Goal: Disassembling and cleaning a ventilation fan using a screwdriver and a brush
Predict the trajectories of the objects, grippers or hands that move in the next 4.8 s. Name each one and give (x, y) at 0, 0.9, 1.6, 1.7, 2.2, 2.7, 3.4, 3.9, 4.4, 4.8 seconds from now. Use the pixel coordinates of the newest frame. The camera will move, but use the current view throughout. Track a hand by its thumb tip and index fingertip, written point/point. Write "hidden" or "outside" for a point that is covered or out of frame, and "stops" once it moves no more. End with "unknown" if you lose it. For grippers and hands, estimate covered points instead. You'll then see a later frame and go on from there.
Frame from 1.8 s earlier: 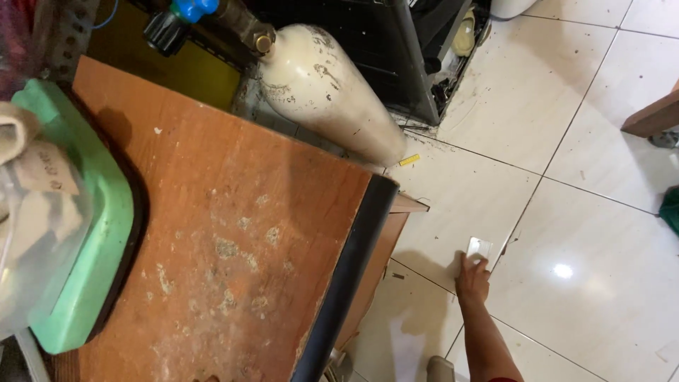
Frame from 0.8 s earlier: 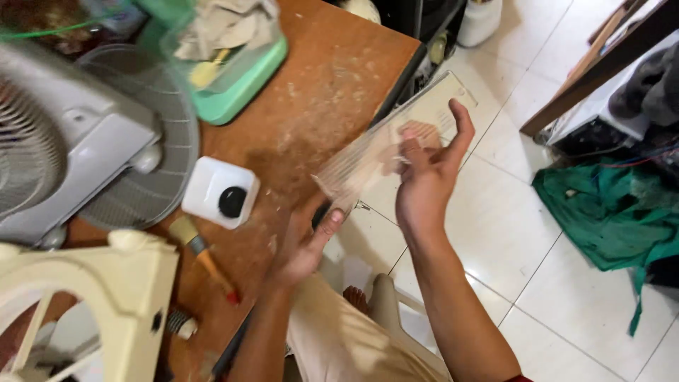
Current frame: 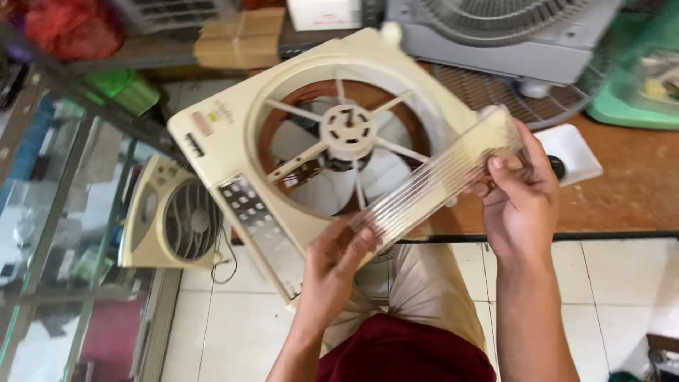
clear ribbed plastic cover: (435, 180) (317, 192) (319, 196) (312, 205) (313, 227) (313, 225) (323, 217) (305, 223) (312, 219) (311, 216)
cream box fan housing with blades: (334, 149) (334, 149) (334, 149) (334, 149) (334, 149) (383, 158) stops
left hand: (369, 233)/(377, 221) (244, 196)/(244, 176) (240, 185)/(236, 170) (244, 187)/(235, 170) (269, 185)/(266, 168) (273, 189)/(259, 175) (242, 193)/(264, 173) (292, 204)/(262, 169) (301, 202)/(261, 169) (285, 197)/(260, 170)
right hand: (494, 162)/(514, 123) (394, 210)/(382, 194) (390, 234)/(383, 202) (386, 243)/(374, 206) (332, 306)/(342, 248) (320, 309)/(331, 232) (362, 266)/(344, 193) (346, 188)/(292, 194) (294, 217)/(320, 164) (280, 243)/(315, 170)

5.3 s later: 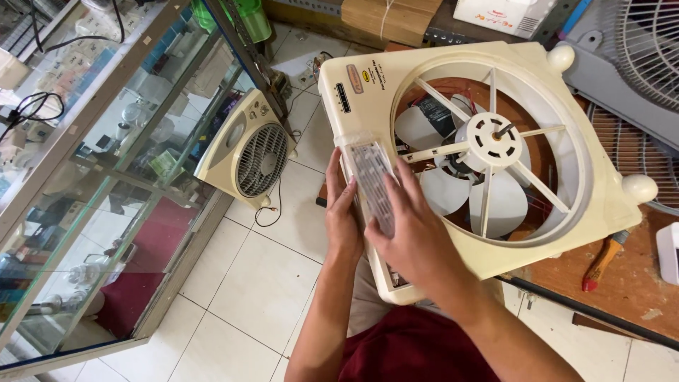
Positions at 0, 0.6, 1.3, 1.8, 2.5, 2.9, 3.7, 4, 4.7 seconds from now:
clear ribbed plastic cover: (376, 207) (378, 215) (387, 214) (384, 213) (383, 214) (374, 208) (368, 216) (372, 221) (361, 214)
cream box fan housing with blades: (470, 166) (467, 167) (469, 162) (467, 163) (471, 163) (463, 162) (454, 169) (459, 167) (451, 167)
left hand: (358, 177)/(339, 145) (353, 172)/(338, 143) (357, 183)/(335, 157) (391, 231)/(348, 189) (403, 242)/(359, 185) (382, 217)/(352, 183) (393, 206)/(373, 191) (396, 205)/(375, 187) (377, 202)/(363, 182)
right hand: (367, 224)/(383, 174) (361, 234)/(389, 194) (398, 299)/(395, 229) (421, 282)/(409, 226) (410, 280)/(420, 211) (643, 277)/(651, 266) (612, 273)/(624, 269) (584, 264)/(598, 258) (507, 257)/(523, 242)

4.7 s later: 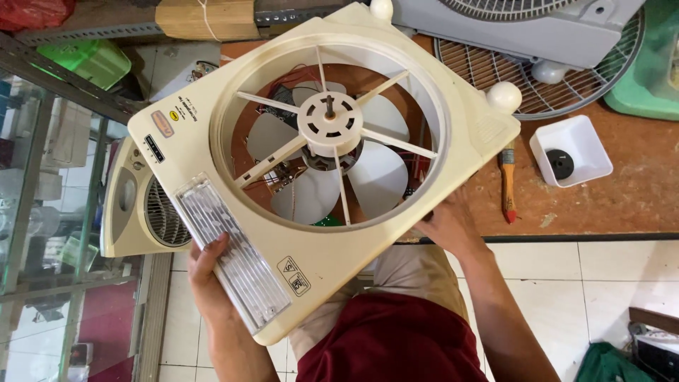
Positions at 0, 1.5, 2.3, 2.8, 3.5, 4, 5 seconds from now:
clear ribbed plastic cover: (231, 253) (229, 255) (209, 252) stops
stars-and-stripes screwdriver: hidden (626, 185) (466, 187) (383, 221) (370, 227) (359, 232) (299, 190)
small metal screw: hidden hidden (341, 173) (245, 237) (235, 254) (227, 261) (219, 221)
left hand: (229, 242)/(214, 222) (205, 241)/(209, 221) (290, 257)/(260, 224) (236, 257)/(227, 245) (215, 264)/(208, 262) (206, 269)/(203, 275) (158, 253)/(152, 240)
right hand: (408, 218)/(418, 197) (657, 188)/(655, 190) (546, 198)/(512, 184) (437, 225)/(415, 205) (423, 232)/(402, 213) (409, 230)/(391, 210) (331, 178)/(326, 180)

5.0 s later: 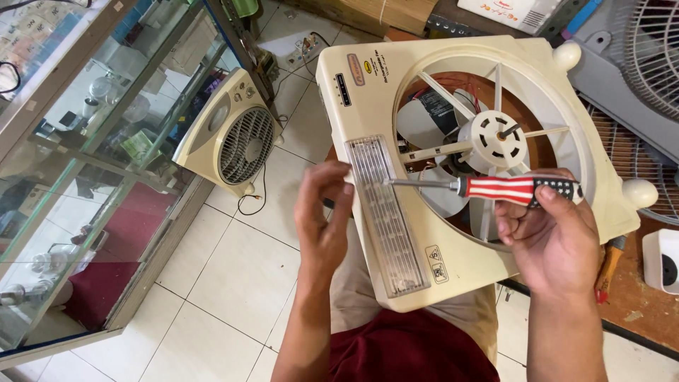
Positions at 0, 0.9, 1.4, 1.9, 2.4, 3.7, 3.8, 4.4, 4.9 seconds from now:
stars-and-stripes screwdriver: (488, 188) (466, 127) (440, 101) (416, 82) (414, 84) (413, 87) (409, 82) (409, 91) (402, 87)
small metal screw: (386, 181) (369, 139) (362, 134) (358, 132) (363, 135) stops
left hand: (350, 185)/(350, 171) (357, 152)/(334, 133) (369, 159)/(334, 132) (375, 158)/(336, 132) (376, 158)/(337, 131) (376, 160)/(337, 132) (376, 159)/(336, 131) (375, 161)/(336, 133) (379, 156)/(335, 133)
right hand: (537, 191)/(525, 190) (496, 125)/(509, 112) (442, 106)/(465, 64) (428, 74)/(445, 22) (434, 73)/(448, 23) (425, 75)/(443, 28) (446, 69)/(442, 22) (417, 84)/(430, 40) (424, 79)/(432, 35)

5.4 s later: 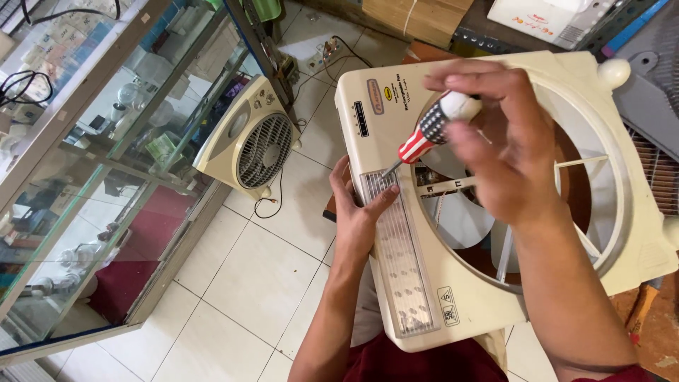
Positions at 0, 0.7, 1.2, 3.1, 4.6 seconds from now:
clear ribbed plastic cover: (398, 253) (401, 252) (403, 253) (390, 223) (390, 223)
cream box fan housing with blades: (494, 191) (495, 192) (495, 194) (463, 176) (463, 176)
stars-and-stripes screwdriver: (424, 136) (423, 133) (429, 125) hidden outside
left hand: (394, 186)/(350, 156) (396, 187)/(351, 158) (396, 185)/(350, 157) (461, 320)/(445, 320) (632, 330)/(657, 332)
right hand: (441, 121)/(455, 88) (444, 141)/(432, 79) (436, 108)/(452, 68) unknown

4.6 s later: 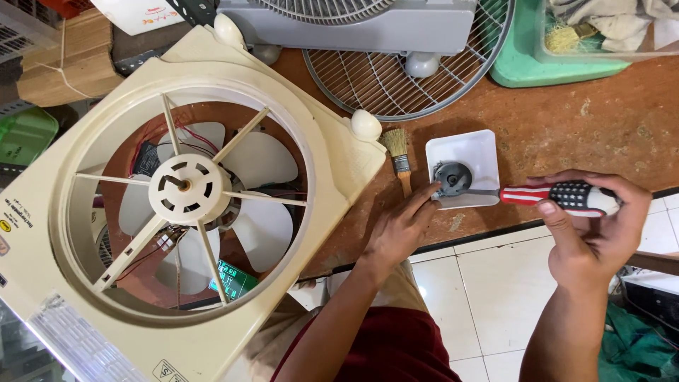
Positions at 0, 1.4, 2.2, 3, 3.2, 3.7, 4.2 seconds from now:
stars-and-stripes screwdriver: (536, 195) (576, 191) (471, 214) (461, 192) (457, 191) (462, 186) (498, 187)
black round knob: (453, 177) (529, 169) (515, 170) (515, 170) (515, 170) (515, 170) hidden
left hand: (423, 214)/(435, 205) (427, 211)/(437, 209) (425, 210)/(436, 208) (426, 211)/(433, 212) (426, 211)/(434, 212) (427, 210)/(436, 205) (446, 185)/(446, 181)
right hand: (545, 201)/(595, 184) (531, 177)/(554, 174) (458, 222)/(452, 200) (444, 207)/(455, 204) (444, 206)/(457, 205) (447, 204)/(465, 207) (461, 180)/(456, 179)

